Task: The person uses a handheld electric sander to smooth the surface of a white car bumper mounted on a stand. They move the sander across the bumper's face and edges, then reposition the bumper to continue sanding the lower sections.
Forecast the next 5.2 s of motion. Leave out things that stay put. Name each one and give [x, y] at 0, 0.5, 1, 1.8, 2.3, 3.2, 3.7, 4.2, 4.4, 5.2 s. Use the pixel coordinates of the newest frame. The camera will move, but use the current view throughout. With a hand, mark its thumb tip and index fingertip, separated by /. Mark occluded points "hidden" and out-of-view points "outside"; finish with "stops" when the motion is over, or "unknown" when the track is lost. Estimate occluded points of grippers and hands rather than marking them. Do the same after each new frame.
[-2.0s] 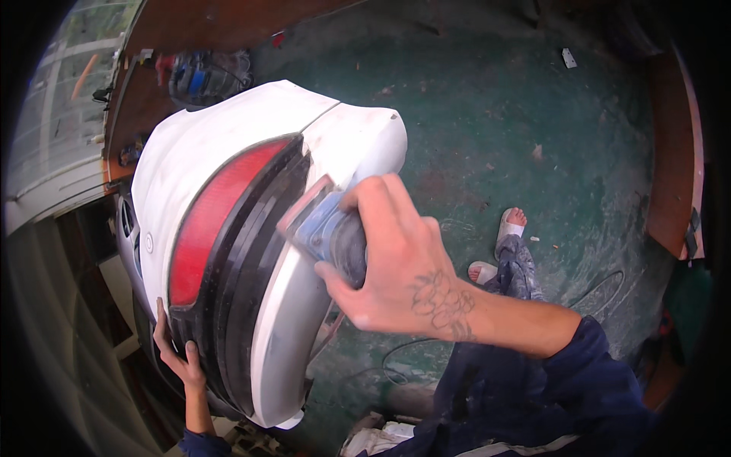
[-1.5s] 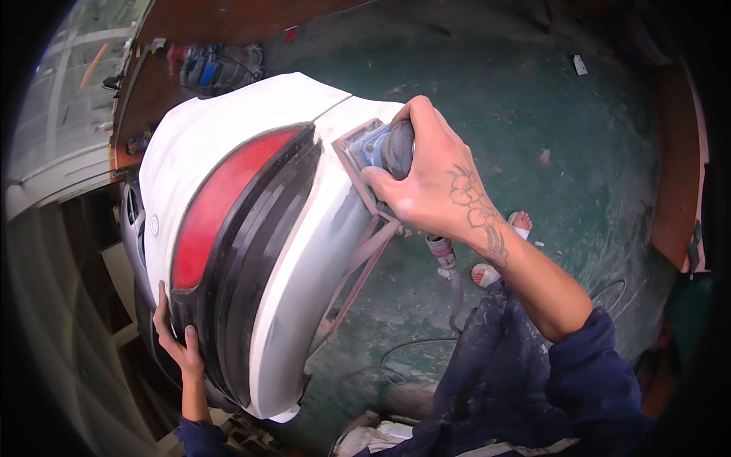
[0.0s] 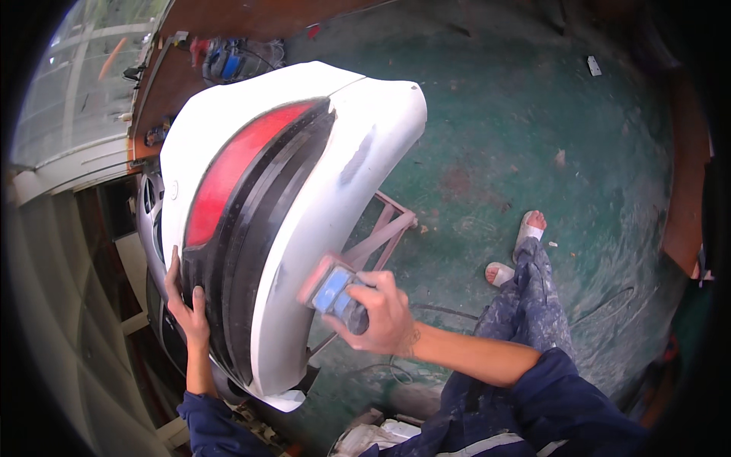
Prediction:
blue and black handheld sander: [335, 294] [343, 279] [366, 229] [316, 358] [315, 311] [285, 364] [280, 350] [283, 353] [291, 354] [301, 357]
gray sander hose: [440, 311] [440, 334] [383, 363] [344, 412] [330, 406] hidden hidden hidden [354, 382] [325, 401]
left hand: [196, 285]/[173, 254] [194, 277]/[173, 248] [192, 275]/[172, 246] [197, 268]/[173, 237] [206, 331]/[186, 300] [203, 336]/[182, 302] [199, 335]/[180, 301] [195, 331]/[177, 299] [194, 327]/[176, 295] [189, 327]/[173, 295]
right hand: [330, 314]/[350, 283] [332, 290]/[368, 258] [351, 233]/[389, 216] [307, 369]/[330, 346] [302, 323]/[338, 299] [285, 372]/[300, 361] [284, 362]/[292, 355] [284, 367]/[293, 361] [289, 364]/[305, 356] [295, 369]/[314, 351]

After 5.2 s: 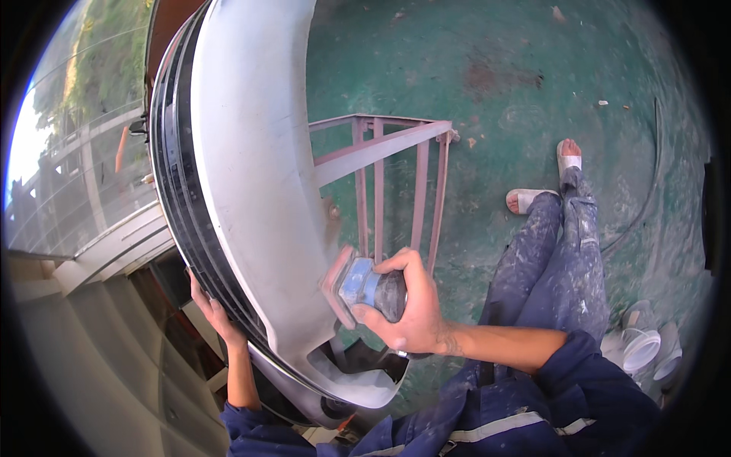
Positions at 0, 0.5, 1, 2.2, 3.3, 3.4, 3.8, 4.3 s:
blue and black handheld sander: [363, 287] [350, 258] [328, 210] [219, 216] [239, 168] [265, 213] [281, 257] [292, 282]
gray sander hose: [420, 356] [433, 346] [420, 323] [350, 381] [371, 369] [370, 374] [376, 384] [376, 391]
left hand: [210, 301]/[193, 271] [209, 301]/[193, 271] [215, 301]/[194, 271] [227, 290]/[195, 266] [232, 279]/[199, 259] [232, 279]/[199, 259] unknown
right hand: [359, 313]/[381, 269] [340, 281]/[368, 233] [314, 245]/[347, 186] [252, 258]/[214, 206] [256, 210]/[240, 141] [276, 243]/[259, 182] [298, 280]/[277, 240] [302, 296]/[285, 257]

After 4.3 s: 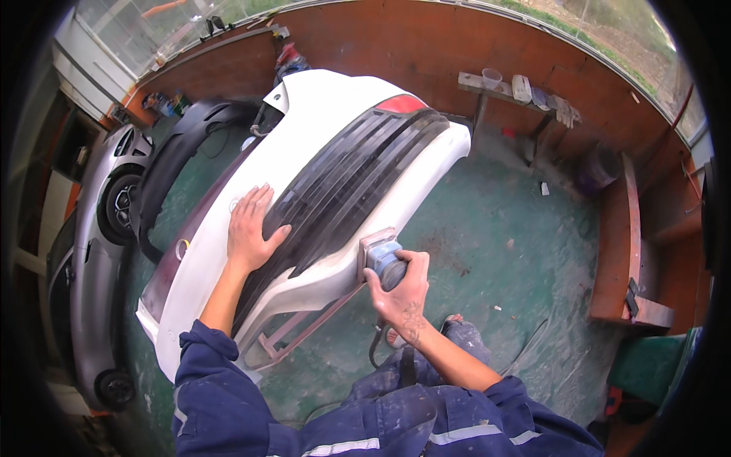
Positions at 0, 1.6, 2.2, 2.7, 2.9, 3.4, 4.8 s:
blue and black handheld sander: [383, 260] hidden [370, 267] [431, 196] [391, 233] [420, 209] [399, 241]
gray sander hose: [375, 345] [389, 298] [365, 352] [399, 325] [387, 350] [402, 332] [405, 349]
left hand: [287, 228]/[270, 191] [394, 320]/[389, 326] [369, 369]/[367, 379] [392, 348]/[389, 358] [387, 366]/[386, 377] [399, 351]/[396, 361] [406, 362]/[403, 374]
right hand: [371, 271]/[403, 249] [397, 197]/[427, 168] [372, 297]/[382, 256] [427, 212]/[445, 180] [387, 261]/[403, 223] [414, 233]/[430, 201] [399, 266]/[404, 235]

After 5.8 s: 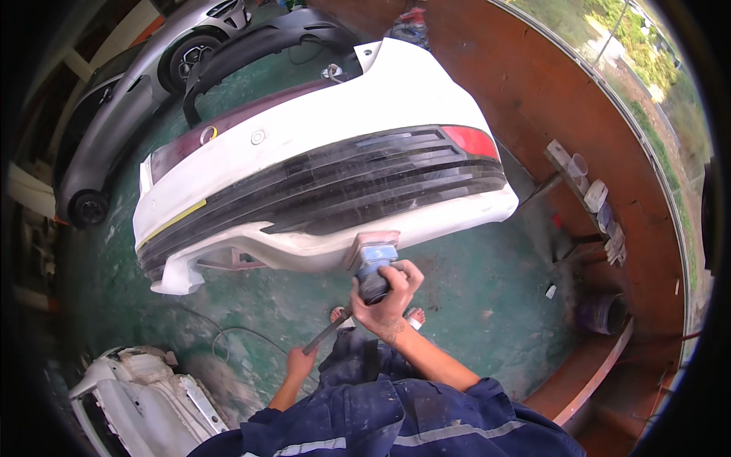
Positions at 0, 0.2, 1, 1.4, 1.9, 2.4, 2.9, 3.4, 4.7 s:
blue and black handheld sander: [373, 263] [328, 276] [409, 248] [332, 272] [446, 236] [334, 271] [412, 257] [422, 250] [280, 258]
gray sander hose: [321, 337] [315, 349] [335, 333] [323, 348] [354, 326] [317, 349] [322, 324] [331, 331] [260, 301]
left hand: [317, 348]/[311, 354] [314, 358]/[306, 364] [329, 345]/[321, 351] [323, 358]/[316, 367] [344, 340]/[336, 344] [316, 359]/[309, 367] [313, 342]/[306, 350] [318, 345]/[311, 347] [244, 313]/[239, 318]
right hand: [356, 280]/[384, 266] [325, 302]/[330, 279] [393, 265]/[425, 246] [321, 297]/[322, 281] [431, 250]/[463, 236] [326, 299]/[325, 280] [398, 271]/[430, 261] [408, 265]/[440, 249] [271, 261]/[286, 262]

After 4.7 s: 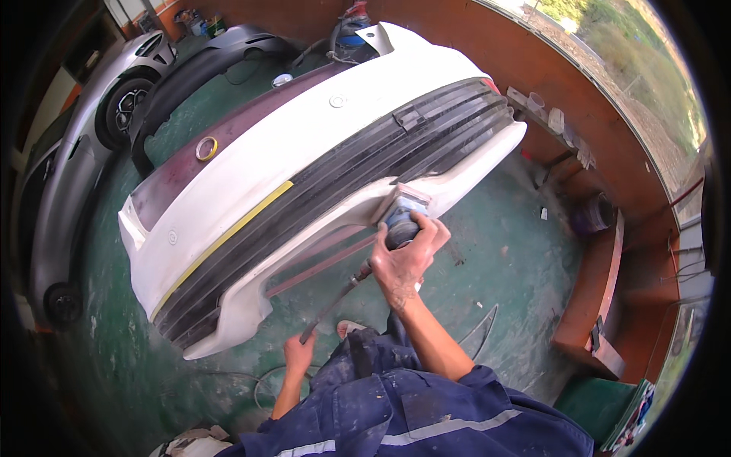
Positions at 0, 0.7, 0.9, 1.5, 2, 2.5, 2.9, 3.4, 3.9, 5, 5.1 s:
blue and black handheld sander: [401, 216] [336, 241] [301, 269] [296, 270] [328, 249] [313, 259] [337, 245] [343, 244] [392, 240] [387, 239] [386, 238]
gray sander hose: [324, 312] [284, 337] [269, 357] [241, 357] [245, 343] [233, 343] [229, 319] [220, 314] [266, 315] [301, 334] [304, 335]
left hand: [314, 333]/[308, 342] [288, 356]/[287, 368] [275, 374]/[276, 385] [250, 374]/[252, 386] [251, 362]/[250, 376] [245, 367]/[246, 378] [244, 342]/[241, 355] [226, 339]/[226, 352] [263, 341]/[259, 352] [289, 355]/[280, 363] [292, 355]/[283, 364]
right hand: [384, 228]/[416, 212] [320, 255]/[353, 235] [289, 285]/[316, 261] [280, 283]/[311, 264] [316, 257]/[340, 249] [305, 263]/[328, 258] [338, 247]/[354, 250] [349, 246]/[356, 250] [374, 243]/[409, 245] [366, 253]/[385, 237] [365, 253]/[383, 237]

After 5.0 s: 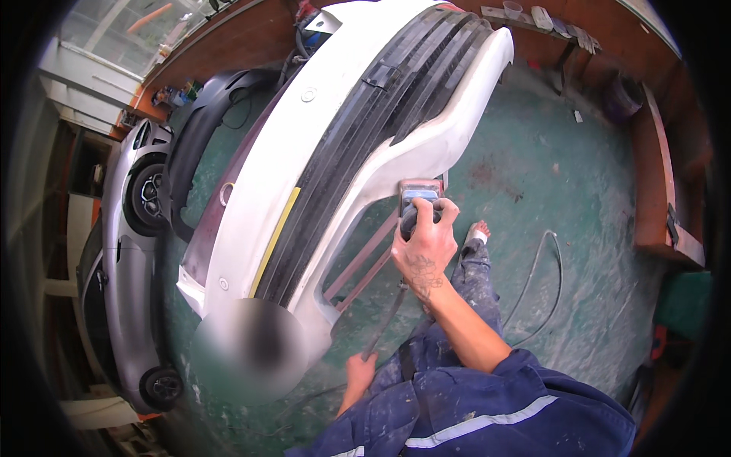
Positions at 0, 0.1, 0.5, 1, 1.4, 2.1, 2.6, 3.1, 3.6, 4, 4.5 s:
blue and black handheld sander: [419, 202] [418, 202] [415, 201] [414, 172] [354, 244] [393, 213] [427, 205] [373, 234] [371, 237] [376, 225] [361, 240]
gray sander hose: [383, 327] [385, 327] [383, 324] [375, 311] [361, 345] [381, 327] [389, 325] [373, 337] [365, 341] [371, 334] [383, 337]
left hand: [376, 352]/[370, 362] [379, 351]/[373, 363] [378, 352]/[374, 362] [374, 335]/[371, 346] [366, 370]/[364, 379] [380, 353]/[378, 361] [385, 349]/[381, 356] [374, 363]/[372, 371] [367, 366]/[367, 375] [374, 359]/[375, 369] [388, 361]/[388, 369]
right hand: [405, 224]/[415, 201] [404, 225]/[413, 201] [401, 220]/[418, 198] [396, 192]/[421, 167] [349, 265]/[366, 236] [379, 233]/[393, 211] [413, 217]/[434, 198] [365, 251]/[380, 226] [362, 254]/[384, 230] [367, 247]/[390, 220] [358, 258]/[370, 235]

